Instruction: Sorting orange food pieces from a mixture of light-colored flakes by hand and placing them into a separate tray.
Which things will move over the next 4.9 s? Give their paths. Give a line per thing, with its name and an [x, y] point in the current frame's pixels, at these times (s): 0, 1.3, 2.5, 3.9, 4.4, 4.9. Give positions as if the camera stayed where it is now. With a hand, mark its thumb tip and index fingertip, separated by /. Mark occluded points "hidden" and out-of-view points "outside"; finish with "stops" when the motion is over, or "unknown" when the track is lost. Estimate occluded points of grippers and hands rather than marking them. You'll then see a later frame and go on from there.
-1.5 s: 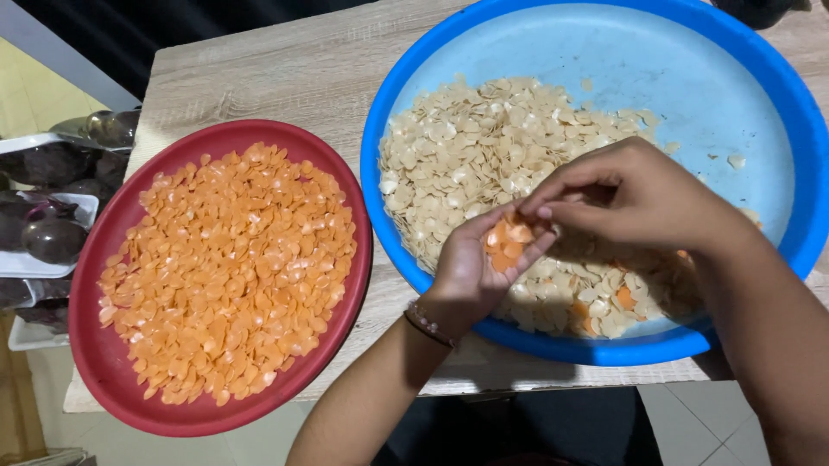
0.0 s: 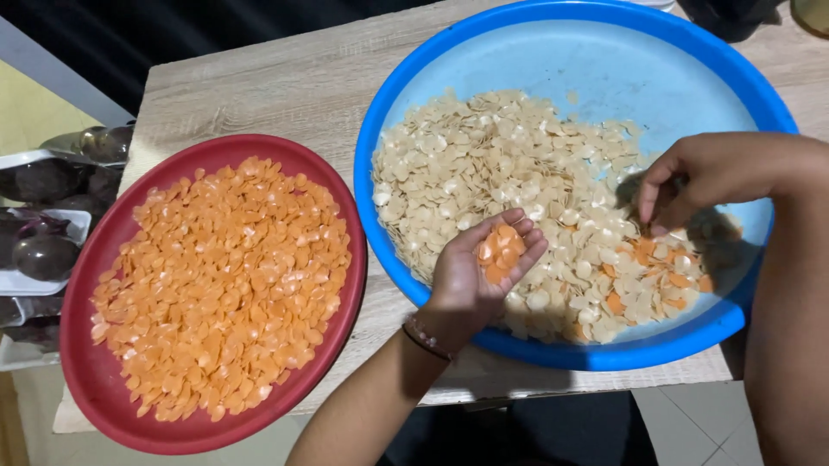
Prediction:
handful of orange flakes: [500, 251] [519, 260] stops
orange flake: hidden hidden hidden hidden [625, 207] [579, 207]
left hand: [495, 220]/[516, 215] [521, 231]/[545, 230] [522, 233]/[548, 231] [529, 235]/[561, 239] [519, 232]/[546, 232] [521, 231]/[551, 232]
right hand: [651, 234]/[642, 229] [625, 178]/[630, 186] [607, 197]/[594, 204] [580, 230]/[545, 224] [638, 204]/[625, 214] [597, 210]/[577, 211]

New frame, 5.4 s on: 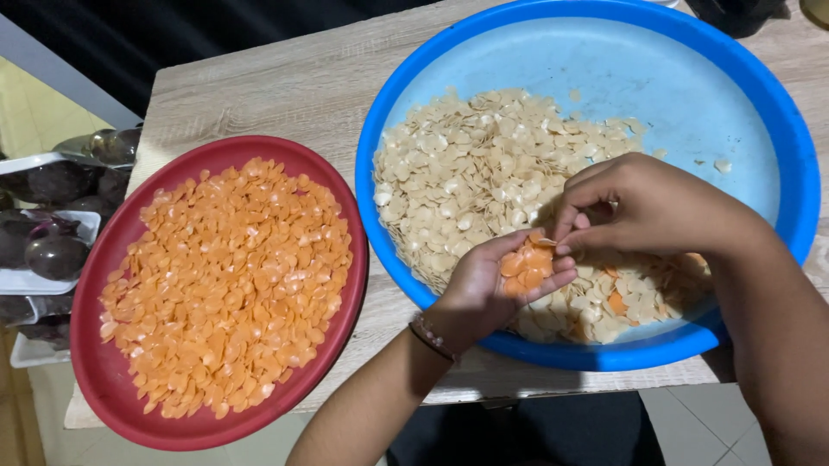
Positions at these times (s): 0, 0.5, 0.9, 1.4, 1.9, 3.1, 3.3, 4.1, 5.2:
orange flake: hidden hidden hidden hidden hidden [551, 227] [527, 231] [518, 220] [518, 220]
right hand: [561, 247]/[554, 246] [563, 248]/[535, 237] [564, 249]/[540, 246] [605, 197]/[587, 180] [634, 208]/[625, 216] [569, 224]/[552, 228] [591, 187]/[571, 188] [662, 206]/[683, 207] [660, 211]/[672, 221]

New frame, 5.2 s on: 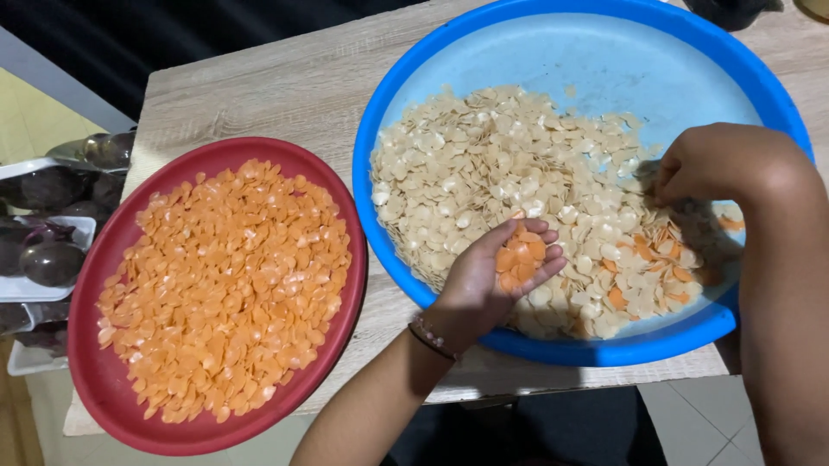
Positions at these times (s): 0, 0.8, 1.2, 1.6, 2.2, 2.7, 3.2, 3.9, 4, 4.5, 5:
handful of orange flakes: [519, 258] [527, 262] [522, 259] [520, 258] [540, 270] [525, 261] [526, 262] [533, 264] [528, 261] stops
left hand: [517, 220]/[540, 230] [533, 228]/[554, 229] [528, 224]/[545, 228] [523, 223]/[542, 227] [536, 228]/[573, 238] [525, 224]/[551, 232] [521, 223]/[551, 230] [532, 231]/[562, 239] [525, 228]/[555, 232] stops
right hand: [658, 205]/[671, 215] [585, 193]/[563, 199] [682, 221]/[703, 215] [701, 195]/[704, 202] [577, 230]/[546, 230] [691, 208]/[702, 209] [670, 209]/[680, 215] [594, 215]/[579, 212] [632, 203]/[624, 218] [634, 240]/[660, 253] [642, 260]/[640, 260]

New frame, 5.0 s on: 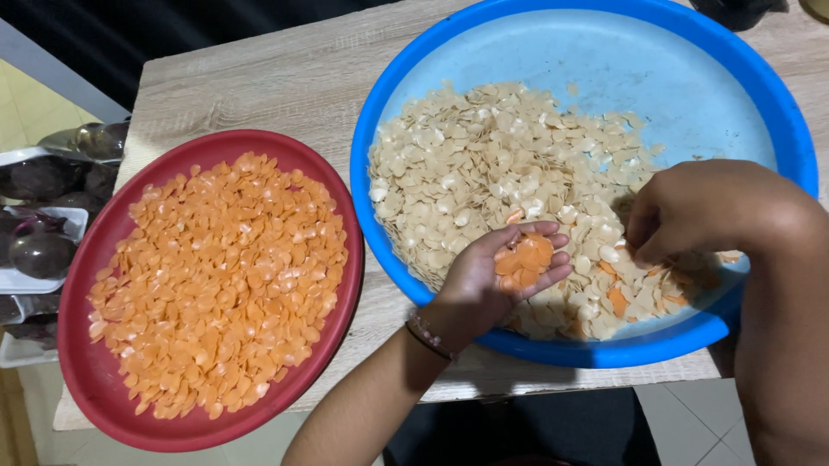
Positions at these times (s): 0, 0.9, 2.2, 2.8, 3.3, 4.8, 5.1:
handful of orange flakes: [523, 260] [537, 271] [528, 262] [528, 263] [535, 269] [531, 264] [530, 264]
orange flake: hidden hidden hidden hidden hidden [580, 223] [565, 209]
left hand: [524, 226]/[550, 230] [536, 238]/[561, 245] [527, 231]/[557, 235] stops
right hand: [640, 262]/[638, 262] [562, 248]/[536, 247] [656, 238]/[653, 246] [638, 233]/[653, 244] [558, 243]/[538, 241] [593, 236]/[585, 227] [574, 215]/[568, 211]

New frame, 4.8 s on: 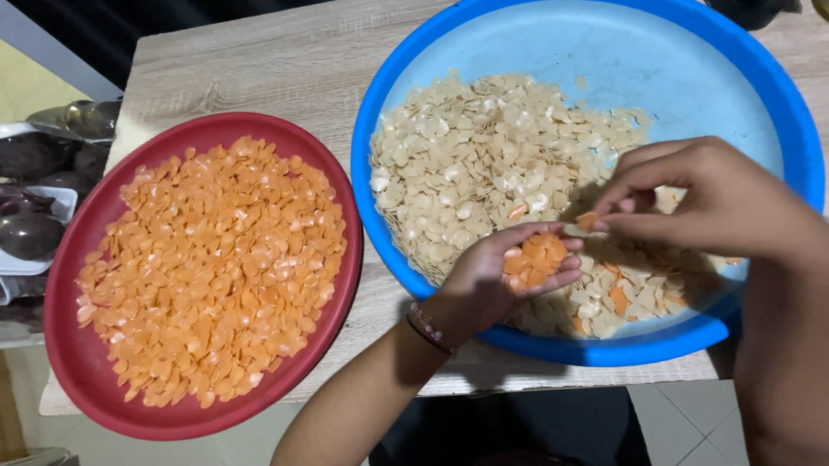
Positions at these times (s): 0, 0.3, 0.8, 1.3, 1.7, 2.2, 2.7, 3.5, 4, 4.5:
orange flake: [587, 220] [572, 205] hidden hidden hidden hidden hidden hidden hidden hidden
left hand: [537, 232]/[561, 233] [538, 230]/[566, 230] [535, 228]/[557, 228] [537, 227]/[564, 229] [539, 227]/[561, 226] [538, 229]/[563, 228] [531, 222]/[558, 226] [530, 221]/[556, 222] stops
right hand: [600, 234]/[592, 225] [582, 211]/[576, 207] [567, 243]/[560, 237] [641, 200]/[641, 202] [661, 242]/[685, 254] [594, 229]/[589, 218] [602, 216]/[583, 219] [619, 269]/[639, 269] [631, 247]/[637, 253] [554, 250]/[544, 246]

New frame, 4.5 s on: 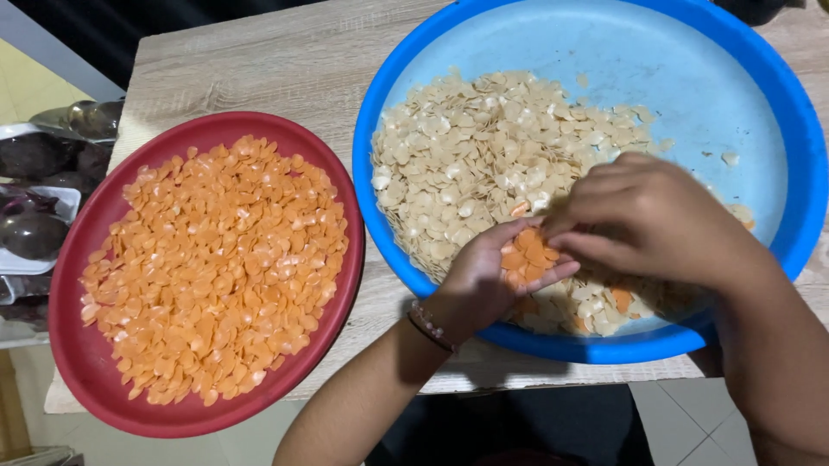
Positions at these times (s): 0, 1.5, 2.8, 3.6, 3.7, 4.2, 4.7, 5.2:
right hand: [555, 248]/[545, 244] [616, 217]/[612, 227] [622, 267]/[616, 269] [573, 241]/[551, 235] [574, 238]/[548, 230] [619, 239]/[627, 255] [609, 243]/[598, 244] [627, 264]/[624, 274]

